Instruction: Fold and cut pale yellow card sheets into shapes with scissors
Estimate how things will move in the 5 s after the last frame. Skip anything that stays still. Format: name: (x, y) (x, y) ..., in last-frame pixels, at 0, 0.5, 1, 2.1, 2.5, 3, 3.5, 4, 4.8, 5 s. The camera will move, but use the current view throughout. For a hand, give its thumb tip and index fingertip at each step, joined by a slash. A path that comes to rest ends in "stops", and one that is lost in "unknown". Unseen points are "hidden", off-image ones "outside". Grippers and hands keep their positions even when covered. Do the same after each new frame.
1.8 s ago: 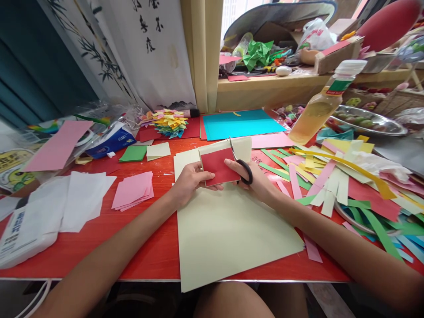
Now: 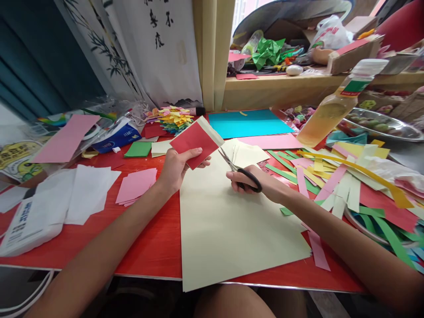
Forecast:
red paper square: (195, 144) (200, 147) (200, 148) (199, 148) (200, 148) (200, 149) (200, 149) (200, 149) (201, 151) (203, 152)
pale yellow card pieces: (209, 131) (215, 132) (215, 133) (215, 134) (217, 134) (217, 134) (217, 135) stops
left hand: (204, 150)/(205, 152) (209, 154)/(210, 157) (209, 154)/(210, 156) (208, 153)/(208, 157) (209, 154)/(208, 158) (209, 154)/(207, 157) (210, 155)/(207, 157) (210, 156)/(207, 158) stops

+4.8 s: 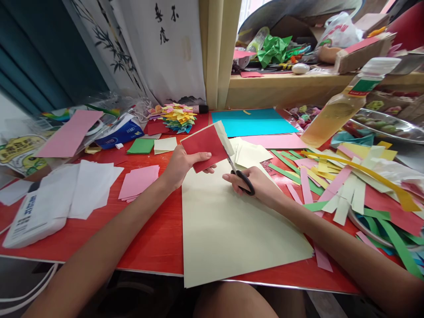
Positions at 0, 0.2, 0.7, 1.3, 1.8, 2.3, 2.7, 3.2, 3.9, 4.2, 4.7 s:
red paper square: (205, 148) (207, 149) (208, 151) (211, 154) (212, 156) (213, 156) (214, 158) (217, 160) (218, 161) (219, 163) (220, 164)
pale yellow card pieces: (222, 134) (222, 135) (224, 137) (228, 140) (229, 142) (230, 142) (231, 143) (234, 145) stops
left hand: (214, 155)/(212, 159) (215, 156)/(212, 158) (217, 158)/(213, 160) (220, 160)/(217, 163) (221, 161)/(218, 167) (222, 162)/(218, 171) (224, 164)/(221, 171) (225, 167)/(222, 172) (228, 169)/(222, 173) (230, 170)/(223, 177) (229, 172)/(227, 176)

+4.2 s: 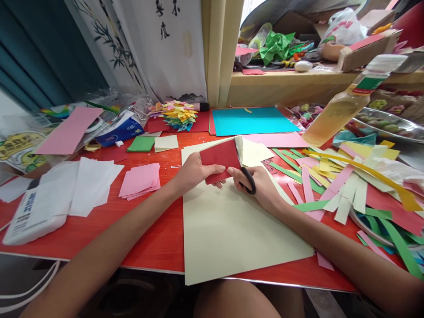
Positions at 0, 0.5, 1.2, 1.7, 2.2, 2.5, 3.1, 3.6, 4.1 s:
red paper square: (220, 161) (221, 163) (222, 163) (219, 162) (220, 165) (212, 162) stops
pale yellow card pieces: (238, 145) (238, 144) (222, 143) hidden hidden hidden hidden hidden hidden
left hand: (232, 168)/(224, 175) (231, 170)/(228, 175) (230, 169)/(226, 177) (227, 170)/(225, 175) (227, 173)/(227, 171) (217, 169)/(215, 168) (212, 168)/(213, 169) stops

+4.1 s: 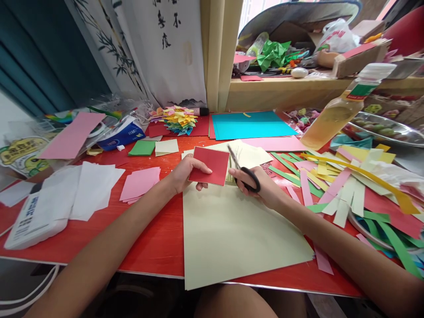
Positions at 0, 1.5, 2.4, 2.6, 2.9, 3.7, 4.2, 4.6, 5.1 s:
black-handled scissors: (242, 173) (253, 179) stops
red paper square: (209, 166) (227, 162) (230, 159) stops
pale yellow card pieces: hidden (211, 163) (212, 155) (212, 154) (213, 154) (213, 152) (213, 151) (212, 153) (209, 152)
left hand: (212, 171)/(211, 171) (223, 164)/(220, 167) (222, 162)/(215, 167) (222, 161)/(210, 167) (224, 162)/(211, 169) (221, 160)/(206, 165) (220, 160)/(210, 164) (218, 163)/(216, 167) (211, 156)/(203, 164)
right hand: (232, 169)/(245, 190) (239, 163)/(240, 167) (242, 160)/(245, 163) (241, 159)/(246, 164) (244, 158)/(246, 166) (244, 157)/(246, 163) (246, 156)/(246, 162) (243, 158)/(243, 164) (245, 158)/(244, 165)

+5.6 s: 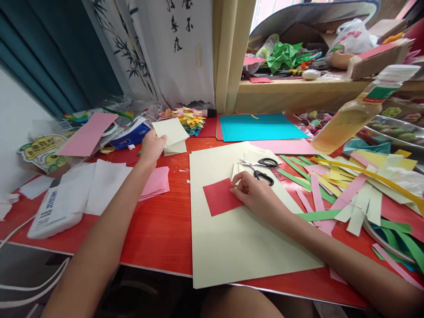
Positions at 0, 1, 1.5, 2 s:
pale yellow card pieces: (200, 150) (176, 145) hidden hidden
stack of pale yellow squares: (175, 148) (173, 148) (173, 143) (176, 139)
right hand: (234, 188)/(236, 187) (179, 134)/(180, 137) (181, 137)/(182, 138) (182, 138)/(182, 129)

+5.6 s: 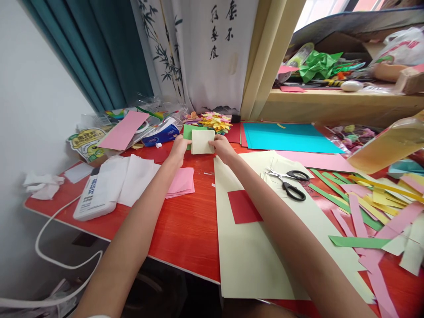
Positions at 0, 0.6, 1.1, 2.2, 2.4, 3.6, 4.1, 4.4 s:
stack of pale yellow squares: (203, 142) (202, 143) (201, 142) (216, 143) (220, 143) (220, 145) (215, 146) (223, 162)
stack of green squares: (189, 133) (190, 137) (199, 133) (213, 143) (217, 145) (214, 139) (207, 137) (198, 142)
left hand: (194, 138)/(194, 137) (199, 150)/(196, 138) (198, 149)/(192, 130) (211, 132)/(215, 136) (219, 131)/(221, 137) (218, 147)/(215, 128) (203, 142)/(202, 123) (193, 141)/(187, 129)

